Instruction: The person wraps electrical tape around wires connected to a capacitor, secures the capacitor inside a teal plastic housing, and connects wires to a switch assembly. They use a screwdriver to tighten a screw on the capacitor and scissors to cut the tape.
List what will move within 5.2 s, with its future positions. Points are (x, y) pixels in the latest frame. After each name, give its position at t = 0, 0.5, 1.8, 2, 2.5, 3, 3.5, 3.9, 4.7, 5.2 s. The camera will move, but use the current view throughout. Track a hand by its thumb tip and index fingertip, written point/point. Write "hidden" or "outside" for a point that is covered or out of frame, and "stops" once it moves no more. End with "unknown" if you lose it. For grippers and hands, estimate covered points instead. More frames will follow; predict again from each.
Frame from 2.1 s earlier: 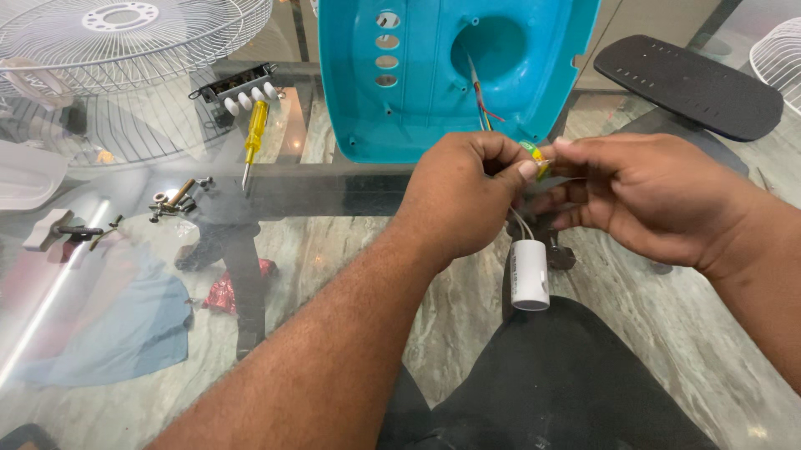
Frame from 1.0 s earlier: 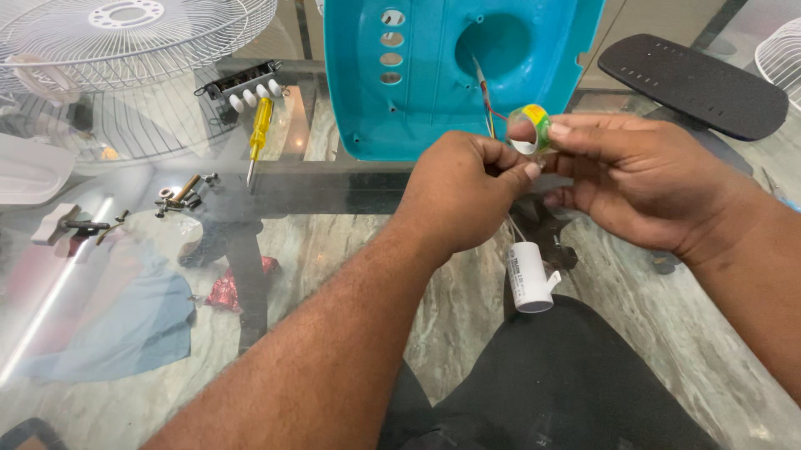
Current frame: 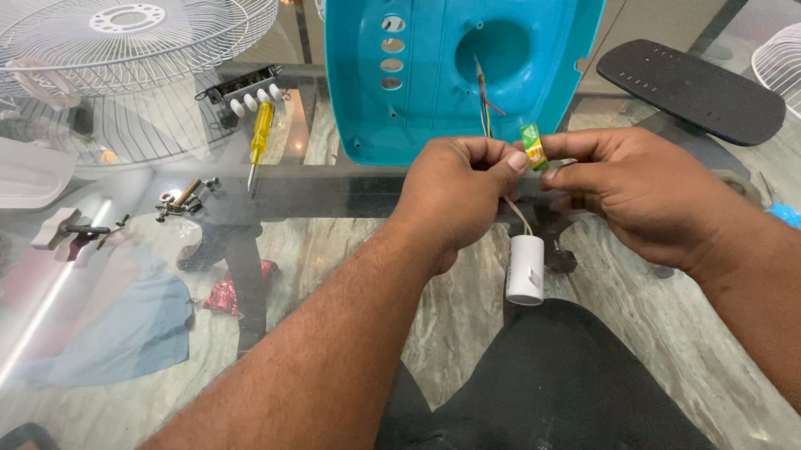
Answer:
white cylindrical capacitor with wires: (526, 270) (528, 270) (526, 255) (529, 256) (530, 264) (541, 287) (540, 277) (539, 280) (529, 272) (527, 266)
green and yellow tape roll: (533, 148) (531, 135) (515, 184) (515, 182) (521, 154) (515, 138) (544, 135) (546, 135) (546, 168) (569, 202)
left hand: (526, 155)/(528, 174) (520, 160)/(509, 183) (515, 148)/(522, 159) (514, 139)/(527, 157) (517, 163)/(513, 165) (521, 194)/(518, 195) (526, 174)/(526, 183) (524, 183)/(524, 184) (511, 180)/(505, 184) (501, 194)/(494, 194)
right hand: (548, 172)/(522, 166) (571, 129)/(527, 148) (527, 159)/(511, 182) (533, 149)/(514, 174) (552, 161)/(525, 163) (538, 124)/(497, 139) (579, 116)/(569, 146) (600, 110)/(558, 145) (563, 152)/(535, 151) (551, 184)/(531, 180)

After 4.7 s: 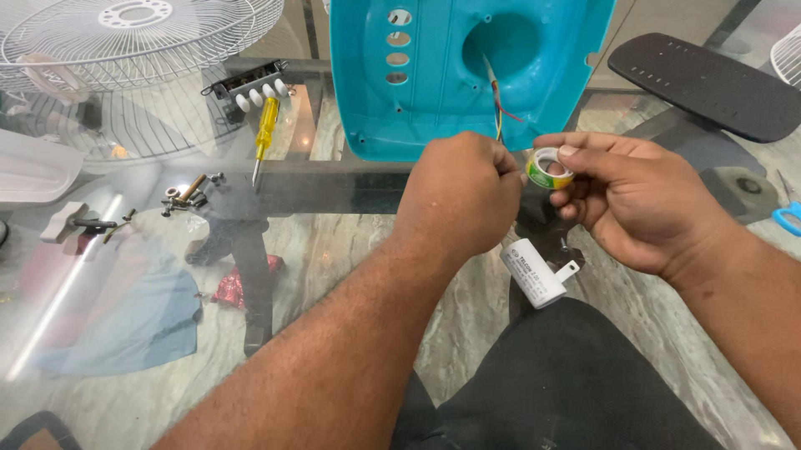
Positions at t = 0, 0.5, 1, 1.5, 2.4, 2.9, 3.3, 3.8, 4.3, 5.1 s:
white cylindrical capacitor with wires: (533, 273) (531, 267) (520, 272) (511, 261) (485, 230) (483, 231) (483, 230) (481, 230) (486, 239) (473, 261)
green and yellow tape roll: (551, 169) (572, 203) (531, 209) stops
blue-handled scissors: (787, 217) (787, 217) (787, 217) (715, 224) (606, 179) (573, 169) (579, 167) (617, 150) (648, 178) (661, 185)
left hand: (515, 179)/(509, 184) (505, 194)/(498, 193) (502, 191)/(490, 180) (510, 173)/(510, 161) (502, 144)/(504, 143) (499, 150)/(505, 148) (488, 161)/(516, 139) (496, 144)/(501, 130) (504, 142)/(494, 145) (500, 186)/(501, 104)
right hand: (569, 151)/(540, 150) (557, 184)/(536, 179) (768, 172)/(788, 160) (725, 232)/(711, 196) (597, 200)/(577, 146) (594, 190)/(570, 155) (582, 188)/(554, 149) (642, 166)/(619, 140) (684, 194)/(669, 186) (514, 170)/(503, 161)

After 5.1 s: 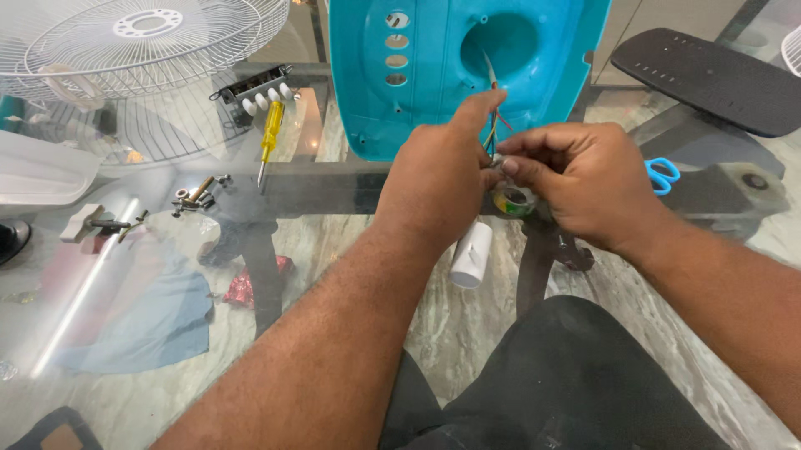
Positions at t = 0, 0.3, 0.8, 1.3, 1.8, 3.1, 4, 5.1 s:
white cylindrical capacitor with wires: (472, 255) (472, 260) (473, 249) (474, 242) (473, 235) (393, 185) (410, 142) (422, 169)
green and yellow tape roll: (513, 199) (513, 199) (513, 199) (513, 199) (513, 199) (513, 199) (504, 159) (530, 185)
left hand: (497, 180)/(496, 99) (504, 188)/(506, 95) (491, 170)/(480, 93) (494, 166)/(478, 82) (523, 181)/(432, 136) (388, 157)/(369, 180) (405, 129)/(387, 135) (396, 195)/(397, 153)
right hand: (510, 164)/(500, 156) (509, 175)/(508, 169) (515, 160)/(508, 160) (532, 133)/(513, 146) (599, 94)/(562, 122) (547, 166)/(547, 152) (508, 69)/(508, 82) (537, 196)/(553, 128)

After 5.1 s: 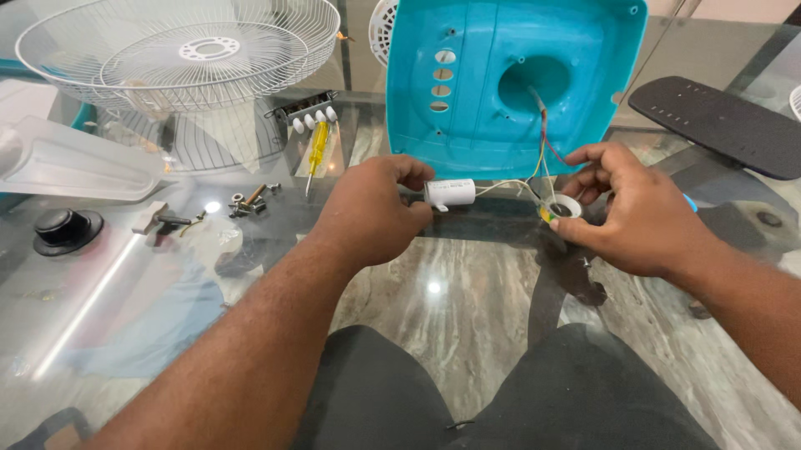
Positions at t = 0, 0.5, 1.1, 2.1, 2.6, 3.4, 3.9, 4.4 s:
white cylindrical capacitor with wires: (451, 193) (461, 188) (451, 191) (496, 166) (475, 153) (552, 95) (530, 109) (504, 129)
green and yellow tape roll: (559, 212) (645, 220) (690, 272) stops
blue-handled scissors: (690, 204) (672, 201) (659, 200) (734, 218) stops
small silver screw: (586, 264) (586, 264) (586, 264) (586, 264) (586, 264) (554, 127) (532, 140) (559, 154)
left hand: (425, 216)/(427, 177) (434, 224)/(423, 187) (451, 217)/(440, 163) (467, 156)/(474, 96) (444, 148)/(450, 128) (527, 72)/(499, 53) (523, 121)/(502, 110) (504, 132)/(499, 135)
right hand: (558, 224)/(574, 162) (614, 236)/(655, 217) (663, 216)/(662, 195) (497, 196)/(510, 178) (597, 259)/(598, 231) (557, 123)/(563, 130) (535, 136)/(541, 142) (566, 140)/(542, 154)

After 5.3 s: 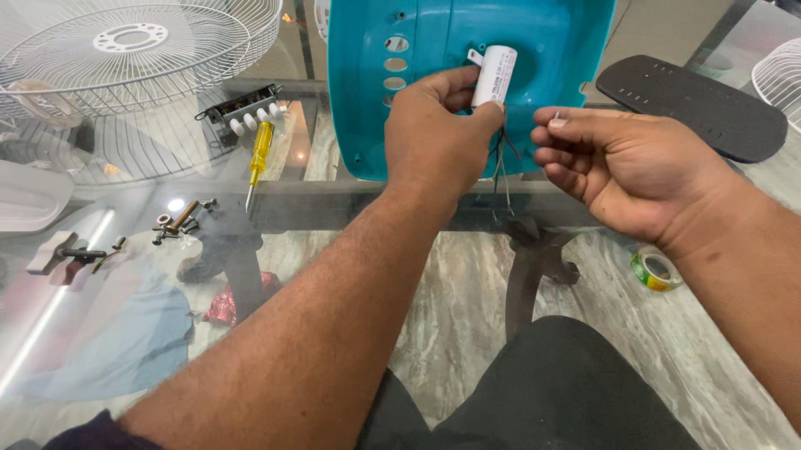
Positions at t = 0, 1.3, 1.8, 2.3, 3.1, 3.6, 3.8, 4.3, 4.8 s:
white cylindrical capacitor with wires: (494, 77) (495, 86) (514, 77) (506, 79) (507, 81) (503, 78) (502, 79) (491, 88) (488, 87)
small silver screw: (556, 116) (478, 58) (485, 53) (484, 53) (481, 56) (479, 61) stops
left hand: (500, 106)/(474, 72) (508, 99)/(489, 70) (510, 108)/(497, 77) (500, 107)/(488, 71) unknown
right hand: (558, 118)/(542, 125) (485, 59)/(487, 54) (489, 61)/(495, 40) (491, 60)/(492, 42) (489, 64)/(507, 53) (489, 62)/(499, 52) (493, 67)/(502, 46) (547, 88)/(557, 69) (621, 231)/(643, 226)

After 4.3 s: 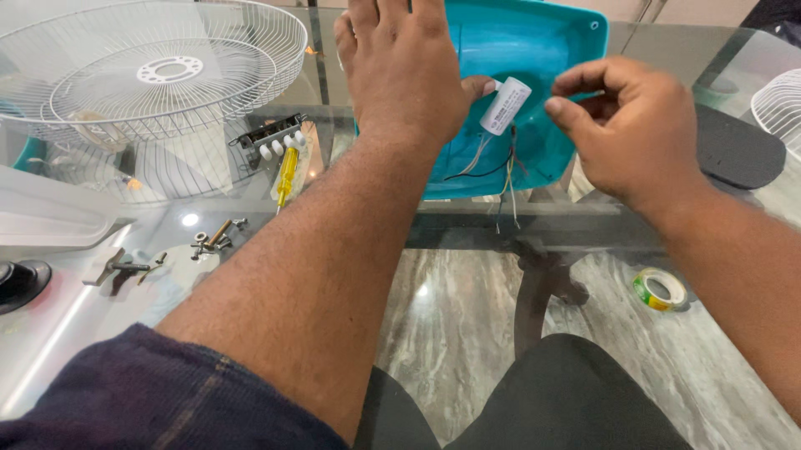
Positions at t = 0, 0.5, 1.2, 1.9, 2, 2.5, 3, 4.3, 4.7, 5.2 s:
yellow-handled screwdriver: (287, 176) (287, 176) (287, 176) (292, 149) (291, 136) (515, 165) (543, 132) (540, 114) (548, 97) (548, 97)
left hand: (482, 83)/outside (479, 85)/outside (485, 81)/outside (282, 178)/(276, 167) (292, 161)/(274, 157) (505, 169)/(497, 157) (502, 95)/(500, 52) (489, 80)/(490, 71) stops
right hand: (556, 106)/(565, 89) (629, 239)/(651, 235) (527, 225)/(547, 211) (435, 240)/(454, 233) (442, 234)/(460, 222) (519, 182)/(521, 145) (562, 165)/(541, 174) (564, 131)/(559, 158) (572, 101)/(588, 107) (562, 108)/(577, 101)

